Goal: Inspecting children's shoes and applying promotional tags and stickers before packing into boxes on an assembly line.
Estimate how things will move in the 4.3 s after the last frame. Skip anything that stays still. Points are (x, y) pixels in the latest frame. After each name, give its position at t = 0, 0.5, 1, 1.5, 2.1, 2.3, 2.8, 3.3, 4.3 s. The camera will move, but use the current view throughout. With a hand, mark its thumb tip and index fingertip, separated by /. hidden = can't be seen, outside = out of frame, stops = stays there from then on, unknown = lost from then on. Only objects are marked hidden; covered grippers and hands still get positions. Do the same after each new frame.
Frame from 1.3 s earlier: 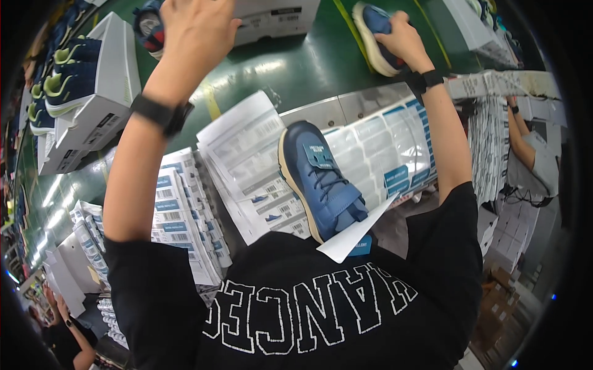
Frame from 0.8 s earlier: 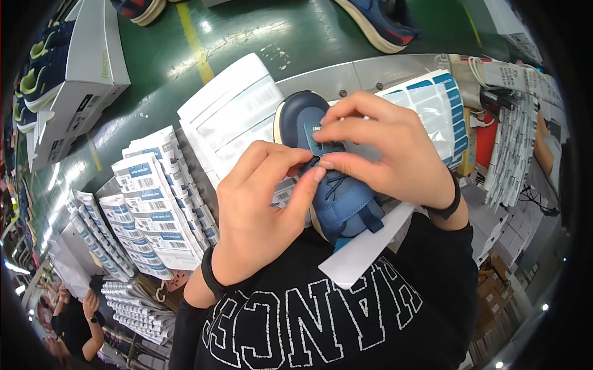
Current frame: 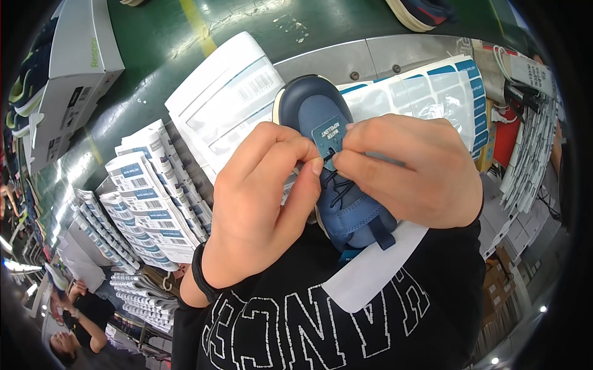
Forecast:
blue children's shoe with cream sole: (332, 165) (328, 163) (329, 167) (331, 163) (327, 160) (325, 160) (320, 157) (321, 154) (333, 165)
left hand: (307, 165)/(308, 158) (313, 179)/(314, 169) (307, 170)/(305, 157) (304, 170)/(308, 155) (303, 170)/(305, 159) (299, 169)/(304, 158) (297, 166)/(297, 158) (297, 164)/(299, 156) (331, 231)/(333, 178)
right hand: (367, 174)/(355, 159) (355, 178)/(350, 161) (343, 170)/(343, 148) (364, 180)/(354, 166) (362, 184)/(352, 168) (356, 186)/(351, 168) (357, 186)/(338, 164) (358, 187)/(336, 167) (347, 140)/(372, 127)

